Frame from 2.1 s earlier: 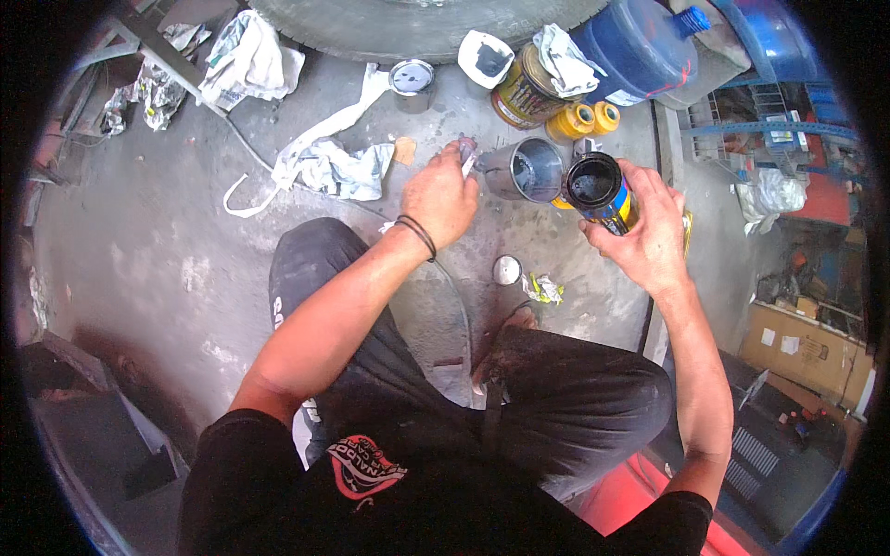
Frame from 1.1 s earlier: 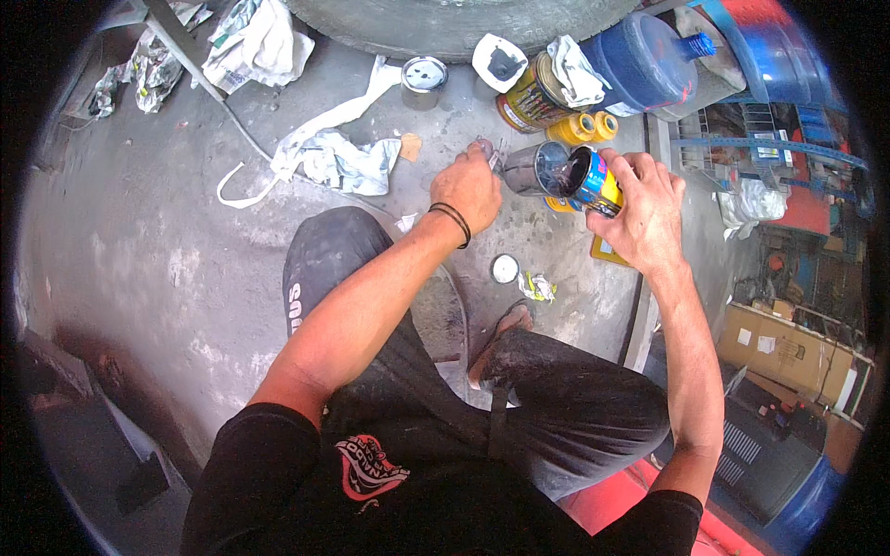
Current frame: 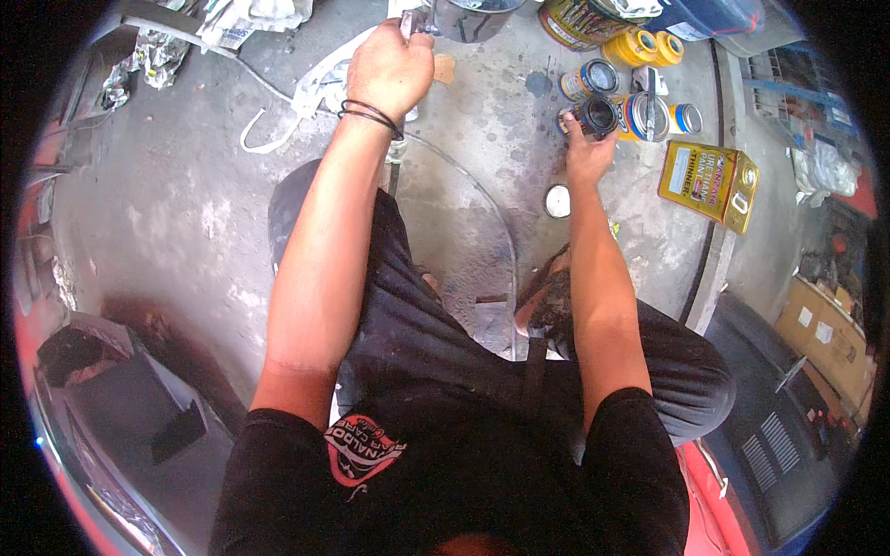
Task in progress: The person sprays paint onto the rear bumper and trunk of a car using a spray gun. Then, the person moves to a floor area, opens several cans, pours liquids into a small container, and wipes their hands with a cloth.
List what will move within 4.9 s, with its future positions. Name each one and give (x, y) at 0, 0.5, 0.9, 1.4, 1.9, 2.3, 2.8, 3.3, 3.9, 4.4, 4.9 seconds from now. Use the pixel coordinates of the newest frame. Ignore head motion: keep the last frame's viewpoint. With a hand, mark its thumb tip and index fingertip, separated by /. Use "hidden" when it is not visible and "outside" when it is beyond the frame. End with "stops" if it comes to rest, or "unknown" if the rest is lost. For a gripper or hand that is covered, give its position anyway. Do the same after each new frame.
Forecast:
small open blue and yellow can: (590, 118) (570, 115) stops
spray gun with metal cup: (445, 17) (480, 18) (440, 11) (496, 30) (508, 35) (517, 44) (520, 58) (481, 77) (493, 77) stops
round spray cup lid: (558, 202) (558, 202) (558, 202) (564, 176) outside (568, 23) (551, 47) (507, 67) (535, 70) stops
white cloth: (259, 17) (259, 17) (259, 17) (259, 17) (259, 17) (259, 17) (259, 17) (260, 6) outside outside hidden
paint-stained crumpled rag: (633, 7) (633, 7) (633, 7) (633, 7) (633, 7) (633, 7) outside outside outside outside outside
left hand: (423, 38)/(407, 40) (449, 43)/(430, 38) (414, 49)/(400, 41) (468, 49)/(451, 38) (487, 53)/(465, 45) (498, 61)/(468, 43) (495, 71)/(474, 55) (464, 96)/(441, 81) outside unknown
right hand: (567, 115)/(601, 115) (559, 134)/(597, 125) (543, 137)/(585, 129) (541, 181)/(568, 159) (564, 23)/(612, 26) (553, 46)/(593, 36) (618, 17)/(638, 14) outside (635, 24)/(649, 1) (677, 45)/(688, 26) unknown

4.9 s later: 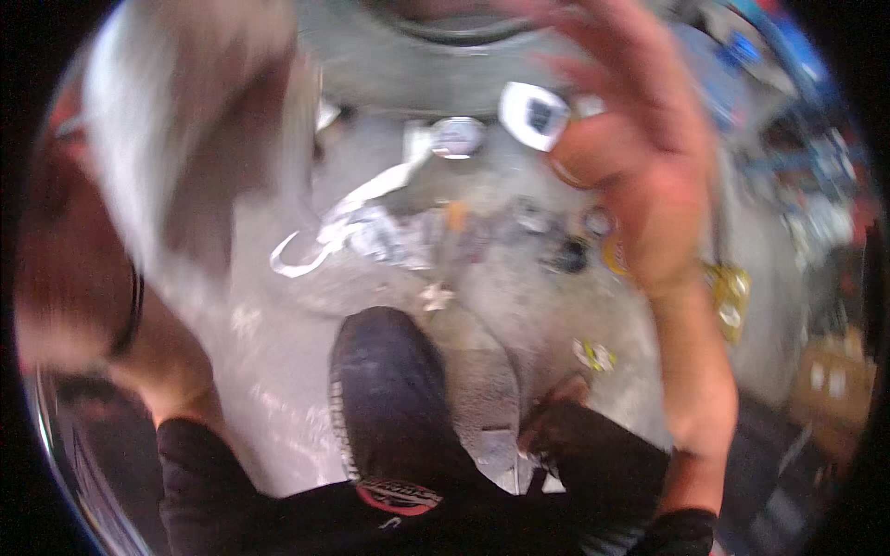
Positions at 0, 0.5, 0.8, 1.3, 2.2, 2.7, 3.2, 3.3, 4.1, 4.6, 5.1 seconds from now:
white cloth: (195, 132) (579, 428) (606, 349) (631, 349) (627, 363) (644, 356) (653, 346) (652, 346) (634, 362) (657, 375) (620, 371)
gold rectangular thinner tin: (729, 300) (729, 300) (728, 312) (716, 373) (701, 374) (704, 364) (713, 314) (711, 316) (706, 347) stops
right hand: (575, 93)/(561, 15) (672, 376)/(685, 364) (689, 301)/(719, 311) (682, 388)/(727, 386) (679, 394)/(719, 381) (687, 392)/(725, 381) (700, 325)/(728, 335) (699, 326)/(727, 338) (687, 365)/(677, 340) (668, 337)/(671, 320) (657, 339)/(644, 336)

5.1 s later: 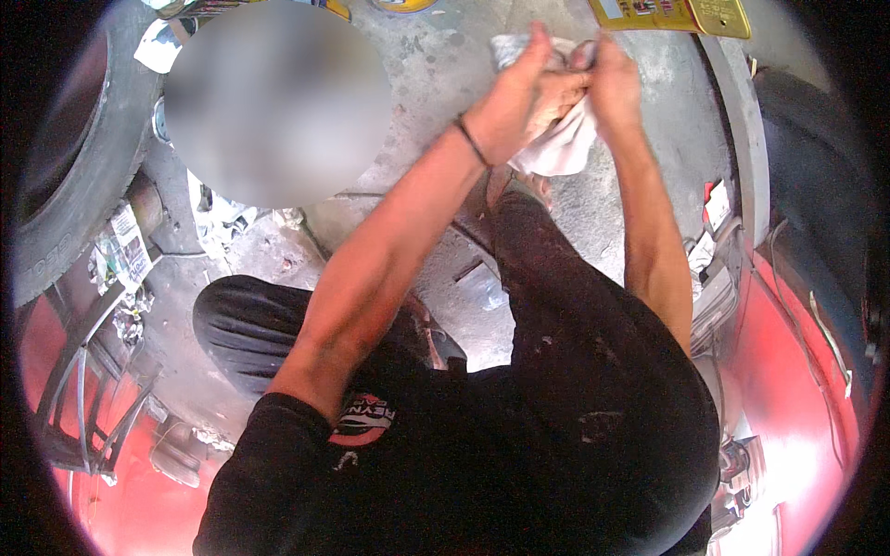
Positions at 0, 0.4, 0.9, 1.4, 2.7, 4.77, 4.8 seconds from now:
white cloth: (559, 118) (534, 117) (539, 134) (565, 63) (564, 76) (467, 72) (472, 75)
left hand: (530, 20)/(608, 82) outside (508, 4)/(556, 15) (517, 8)/(547, 17) (466, 15)/(563, 38) (482, 28)/(513, 17) (509, 36)/(527, 24)
right hand: (593, 41)/(576, 46) (528, 49)/(515, 20) (555, 16)/outside (648, 65)/(548, 20) (519, 99)/(508, 69) (545, 17)/outside (570, 2)/outside

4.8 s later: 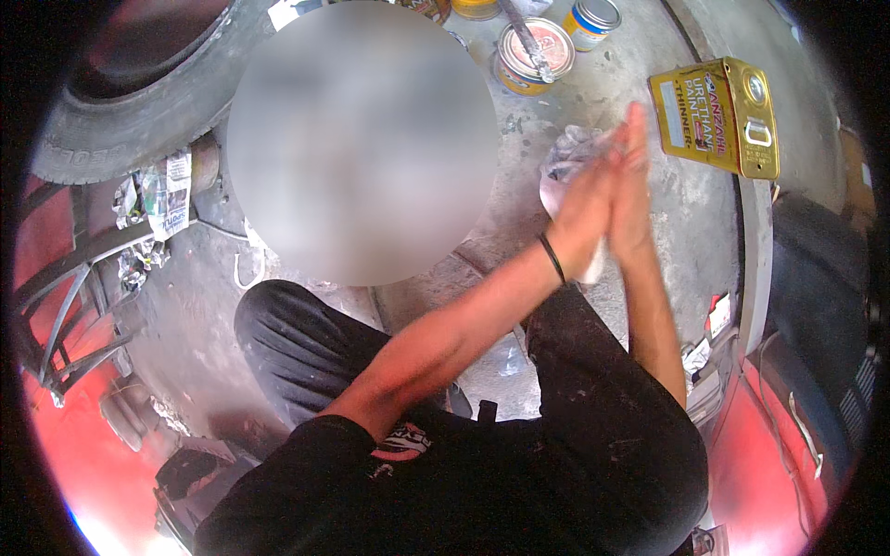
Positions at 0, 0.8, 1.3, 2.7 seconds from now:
white cloth: (570, 174) (621, 182) (658, 248) (732, 127)
left hand: (611, 154)/(617, 140) (638, 133)/(653, 137) (682, 207)/(687, 208) (354, 170)/(344, 180)
right hand: (664, 144)/(635, 112) (691, 181)/(663, 155) (675, 226)/(695, 187) (660, 196)/(653, 174)

